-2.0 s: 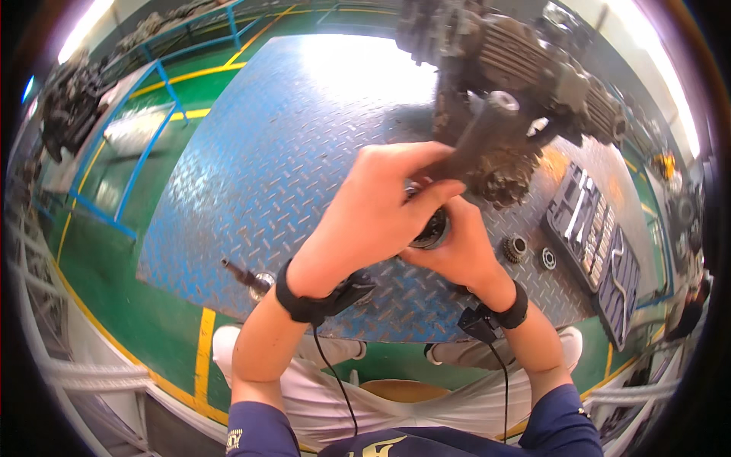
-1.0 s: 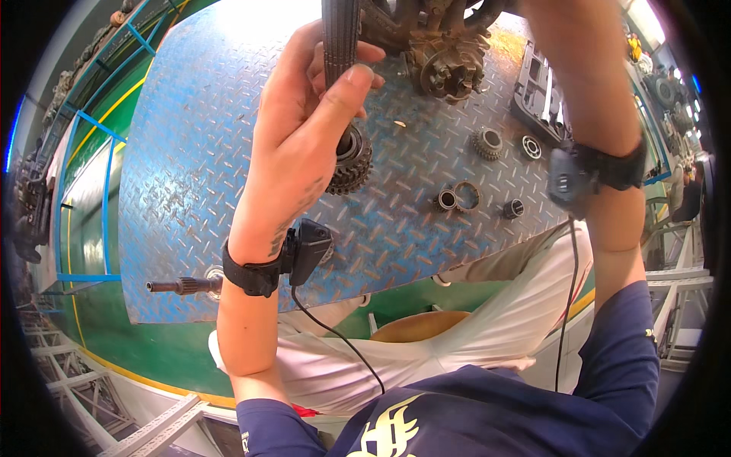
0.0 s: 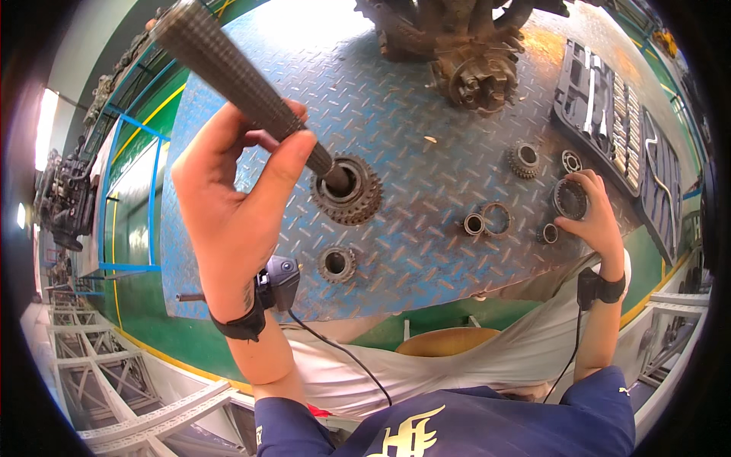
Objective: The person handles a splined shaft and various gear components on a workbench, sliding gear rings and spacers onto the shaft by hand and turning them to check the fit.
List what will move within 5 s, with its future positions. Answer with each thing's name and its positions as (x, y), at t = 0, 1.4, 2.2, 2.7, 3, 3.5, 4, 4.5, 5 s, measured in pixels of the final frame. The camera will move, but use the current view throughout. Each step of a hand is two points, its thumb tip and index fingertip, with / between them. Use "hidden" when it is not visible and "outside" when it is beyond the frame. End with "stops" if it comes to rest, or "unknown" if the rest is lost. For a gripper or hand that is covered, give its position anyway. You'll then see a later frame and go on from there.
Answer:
long splined shaft: (274, 114) (245, 79) (307, 60) (352, 71) (328, 78) (278, 101) (309, 97) (322, 84) (331, 85)
internally toothed sleeve ring: (570, 199) hidden hidden (545, 215) stops
large toothed gear: (346, 186) (358, 173) (302, 124) hidden (542, 123) (470, 178) (429, 201) stops
splined synchronizer hub: (336, 264) hidden hidden hidden hidden hidden hidden (365, 287) outside
left hand: (306, 137)/(290, 106) (244, 111)/(223, 25) (264, 102)/(318, 64) (360, 101)/(351, 92) (338, 106)/(324, 104) (304, 145)/(292, 149) (316, 137)/(304, 143) (336, 132)/(317, 118) (338, 132)/(320, 112)
right hand: (563, 223)/(570, 182) (358, 174)/(350, 126) (318, 144)/(317, 55) unknown

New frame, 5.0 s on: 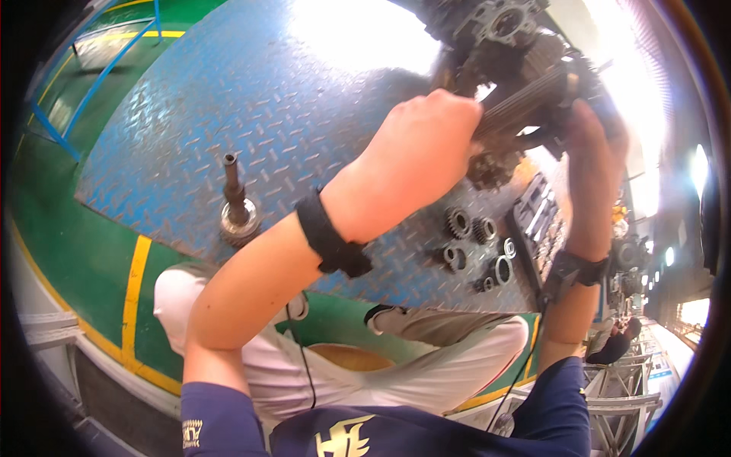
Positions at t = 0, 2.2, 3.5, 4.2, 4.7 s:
long splined shaft: (493, 123) (489, 118) (504, 115) (471, 113) (472, 125)
splined synchronizer hub: (580, 91) (550, 80) hidden (420, 179) (420, 179)
left hand: (470, 147)/(466, 127) (483, 146)/(484, 114) (491, 133)/(497, 105) (468, 137)/(474, 115) (473, 147)/(475, 114)
right hand: (574, 102)/(571, 71) (546, 96)/(546, 63) (425, 174)/(437, 132) (445, 241)/(460, 184) (448, 257)/(465, 214)

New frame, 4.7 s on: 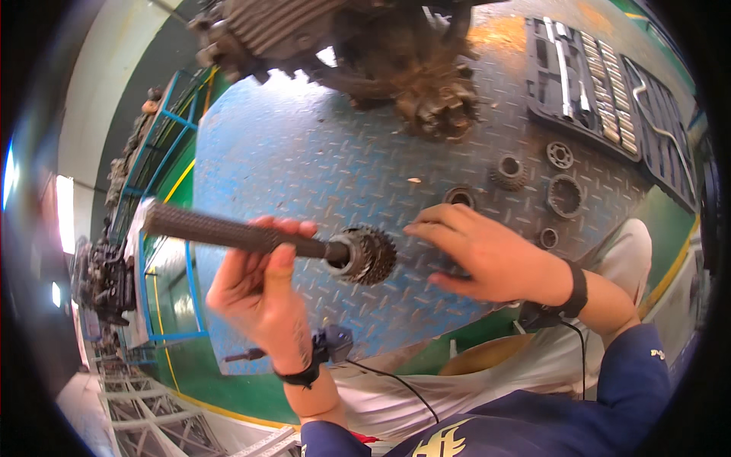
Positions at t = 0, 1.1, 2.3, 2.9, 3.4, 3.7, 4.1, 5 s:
long splined shaft: (263, 239) (320, 283) (329, 255) (386, 222) (337, 234) (318, 238) (312, 238) (342, 223)
splined synchronizer hub: (348, 254) (383, 284) (382, 259) (531, 19) (570, 139) (564, 186) stops
left hand: (286, 247)/(261, 218) (346, 288)/(307, 243) (353, 293)/(343, 216) (404, 274)/(381, 232) (386, 279)/(361, 232) (369, 273)/(348, 230) (356, 263)/(336, 222) (371, 260)/(349, 221)
right hand: (437, 279)/(413, 232) (403, 312)/(398, 250) (386, 309)/(377, 218) (522, 237)/outside (567, 169)/(560, 124) (568, 203)/(565, 168) (565, 212)/(566, 173) (571, 213)/(572, 172)

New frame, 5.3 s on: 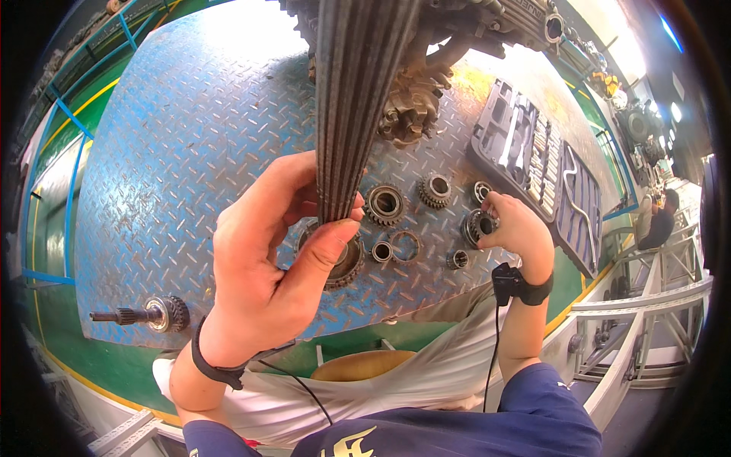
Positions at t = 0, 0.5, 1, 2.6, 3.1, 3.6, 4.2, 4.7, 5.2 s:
long splined shaft: (343, 166) (346, 162) (346, 162) (369, 166) (372, 169) (370, 170) (369, 171) (380, 168) (362, 159)
splined synchronizer hub: (483, 225) (480, 227) (478, 228) (471, 231) (470, 229) (468, 228) (468, 228) (464, 241) (464, 241)
small helical gear: (435, 190) (435, 190) (435, 190) hidden hidden hidden hidden (443, 194) (456, 180)
left hand: (355, 227)/(336, 163) (351, 218)/(337, 150) (351, 217)/(340, 151) (356, 210)/(349, 147) (358, 212)/(354, 151) unknown
right hand: (480, 245)/(489, 210) (486, 242)/(491, 212) (488, 245)/(493, 214) (492, 243)/(491, 212) (494, 241)/(491, 211) (492, 239)/(491, 208) (491, 241)/(489, 204) (438, 210)/(434, 167) (464, 199)/(456, 154)

